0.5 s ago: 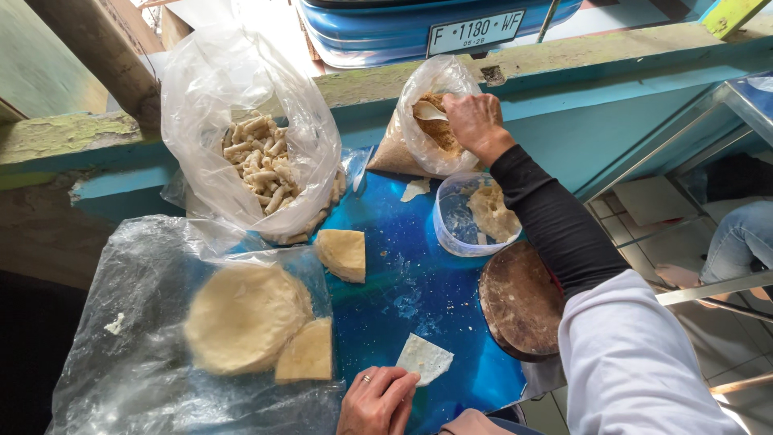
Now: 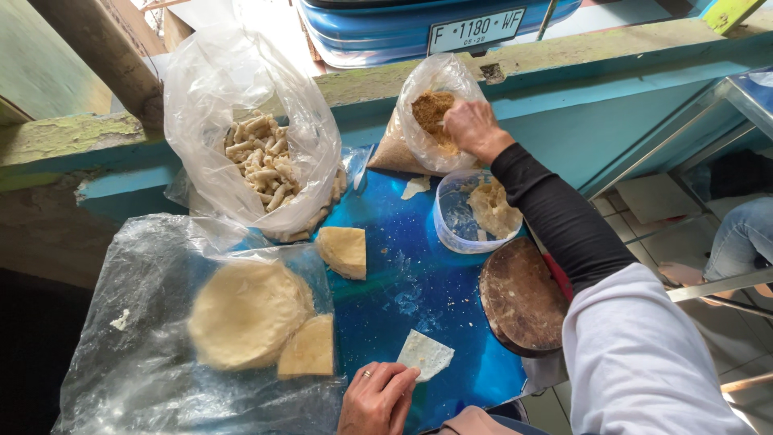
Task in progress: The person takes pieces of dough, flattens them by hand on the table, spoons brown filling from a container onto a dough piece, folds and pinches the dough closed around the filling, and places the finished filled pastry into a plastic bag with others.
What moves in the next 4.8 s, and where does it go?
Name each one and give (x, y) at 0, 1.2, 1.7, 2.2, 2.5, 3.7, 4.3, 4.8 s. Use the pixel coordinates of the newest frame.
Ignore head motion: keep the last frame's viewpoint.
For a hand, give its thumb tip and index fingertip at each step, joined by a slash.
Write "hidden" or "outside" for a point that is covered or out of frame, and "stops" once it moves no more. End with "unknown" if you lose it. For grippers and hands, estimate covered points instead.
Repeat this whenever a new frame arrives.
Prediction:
small white plastic spoon: hidden (447, 120) (461, 118) (445, 130) (451, 118) (460, 127) (425, 327) (422, 330)
left hand: (408, 387)/(413, 372) (410, 385)/(414, 372) (407, 379)/(412, 363) (399, 377)/(397, 366) (400, 379)/(396, 368) (404, 377)/(401, 368) (393, 358)/(396, 344) (387, 355)/(392, 344)
right hand: (457, 113)/(463, 121) (457, 108)/(468, 116) (480, 115)/(485, 116) (456, 121)/(460, 125) (467, 114)/(470, 117) (483, 125)/(481, 128) (449, 318)/(449, 310) (451, 329)/(444, 323)

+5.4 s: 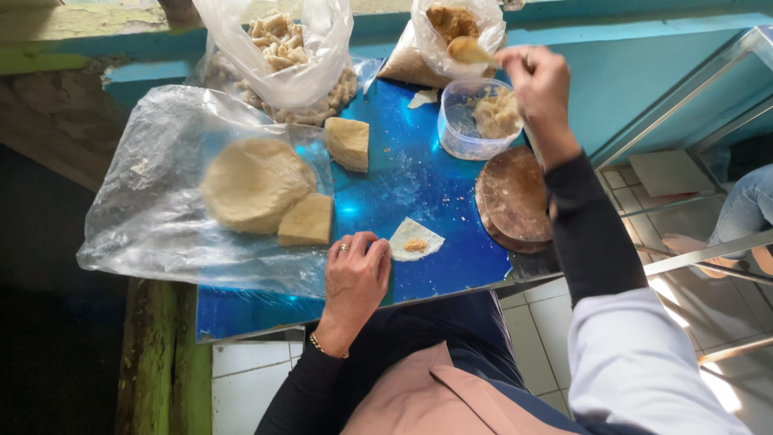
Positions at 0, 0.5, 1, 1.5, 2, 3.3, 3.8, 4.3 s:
thin triangular dough wrapper: (415, 240) (415, 240) (411, 240) (415, 238) (411, 233) (410, 226) (409, 224) (407, 219)
left hand: (386, 252)/(383, 248) (390, 252)/(382, 249) (389, 243)/(382, 242) (406, 255)/(404, 242) (404, 253)/(403, 250) (402, 223)/(398, 220) (404, 223)/(401, 219) (402, 216)/(401, 211)

